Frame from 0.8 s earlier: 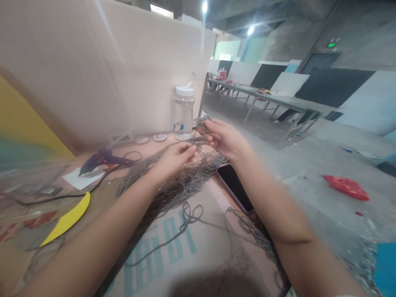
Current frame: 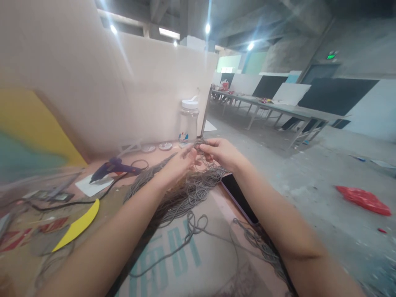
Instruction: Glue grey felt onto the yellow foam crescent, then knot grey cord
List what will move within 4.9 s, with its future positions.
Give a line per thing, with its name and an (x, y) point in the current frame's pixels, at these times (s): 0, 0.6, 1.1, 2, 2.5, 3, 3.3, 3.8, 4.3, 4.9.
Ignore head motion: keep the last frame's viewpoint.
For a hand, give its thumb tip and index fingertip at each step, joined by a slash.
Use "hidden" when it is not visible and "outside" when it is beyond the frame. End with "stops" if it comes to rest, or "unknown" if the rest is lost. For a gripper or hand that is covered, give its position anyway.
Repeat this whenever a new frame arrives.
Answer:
long bundle of grey cord: (186, 181) (185, 186) (184, 188) stops
left hand: (201, 150)/(205, 150) (197, 157)/(197, 160) (192, 161)/(193, 161) (192, 155)/(187, 162) (199, 159)/(201, 165) (201, 161)/(203, 148) (202, 158)/(203, 148) (193, 152)/(191, 153) (194, 152)/(192, 153) (189, 150)/(187, 151)
right hand: (199, 147)/(199, 150) (203, 149)/(203, 129) (199, 155)/(203, 157) (200, 142)/(204, 149) (201, 144)/(204, 147) (198, 155)/(202, 161) (196, 152)/(201, 161) (219, 161)/(207, 152) (214, 168)/(209, 168) (224, 170)/(216, 171)

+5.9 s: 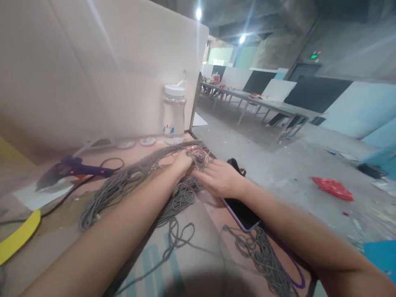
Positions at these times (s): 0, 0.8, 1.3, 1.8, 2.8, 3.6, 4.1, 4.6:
long bundle of grey cord: (161, 181) (162, 183) (164, 181) (169, 186) (177, 187) (177, 180) (173, 191) (174, 187)
left hand: (203, 153)/(200, 148) (201, 159)/(200, 147) (197, 150)/(197, 149) (183, 164)/(182, 162) (203, 123)/(203, 120) (196, 128)/(195, 127) (196, 113)/(196, 113) (194, 111)/(195, 108)
right hand: (203, 177)/(195, 174) (199, 156)/(201, 158) (219, 126)/(222, 131) (234, 93)/(236, 102) (216, 144)/(211, 138) (229, 139)/(232, 129) (230, 151)/(224, 148) (218, 152)/(218, 153)

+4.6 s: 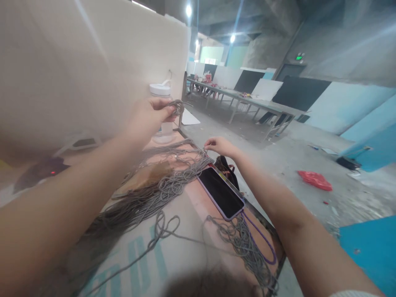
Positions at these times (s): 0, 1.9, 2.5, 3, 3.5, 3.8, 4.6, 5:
long bundle of grey cord: (161, 183) (84, 206) (84, 218) (102, 226) (95, 226) (107, 224) (103, 226) (101, 220)
right hand: (205, 149)/(205, 150) (153, 136)/(154, 143) (164, 136)/(160, 143) (151, 145)/(146, 140) (156, 136)/(148, 144) (172, 164)/(172, 165) (166, 158)/(168, 161) (167, 156)/(172, 152)

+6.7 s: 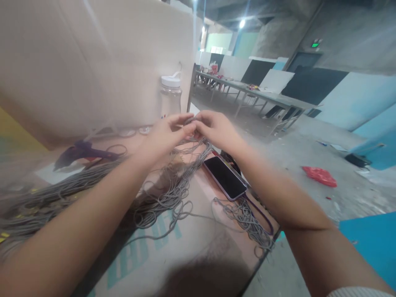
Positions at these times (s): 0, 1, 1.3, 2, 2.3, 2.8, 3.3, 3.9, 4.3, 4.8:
long bundle of grey cord: (148, 188) (135, 192) (129, 191) (136, 191) (136, 196) (138, 195) (128, 200) (124, 198) (119, 200) (121, 199)
left hand: (193, 122)/(193, 118) (185, 146)/(185, 144) (203, 144)/(199, 144) unknown
right hand: (192, 122)/(194, 129) (197, 133)/(197, 139) (193, 133)/(195, 140) (231, 95)/(231, 102) (231, 68)/(229, 77) (242, 102)/(242, 112) (198, 147)/(194, 145) (201, 147)/(197, 147) (187, 164)/(185, 148) (194, 161)/(197, 172)

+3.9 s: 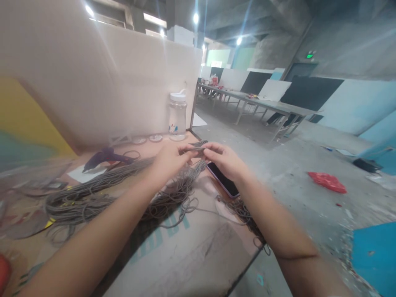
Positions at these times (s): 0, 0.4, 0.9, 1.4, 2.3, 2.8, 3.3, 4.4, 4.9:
long bundle of grey cord: (145, 190) (141, 191) (144, 189) (144, 189) (147, 186) (159, 179) (158, 182) (157, 183) (154, 183)
left hand: (200, 154)/(199, 155) (191, 159)/(197, 152) (197, 160)/(200, 161) (198, 157)/(197, 163) (202, 145)/(201, 153) (210, 138)/(211, 132) (203, 146)/(203, 145) (204, 145)/(203, 144) (197, 144)/(196, 143)
right hand: (205, 149)/(201, 150) (194, 163)/(191, 151) (199, 160)/(202, 170) (207, 152)/(206, 158) (202, 142)/(207, 148) (204, 135)/(209, 141) (205, 145)/(206, 152) (204, 138)/(204, 144) (212, 157)/(204, 152)

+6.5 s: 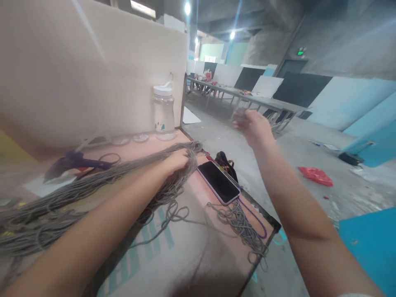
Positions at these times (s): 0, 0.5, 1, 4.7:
long bundle of grey cord: (139, 183) (130, 195) (138, 185) (116, 198)
right hand: (244, 110)/(243, 115) (234, 55)/(234, 74) (223, 73)/(227, 81) unknown

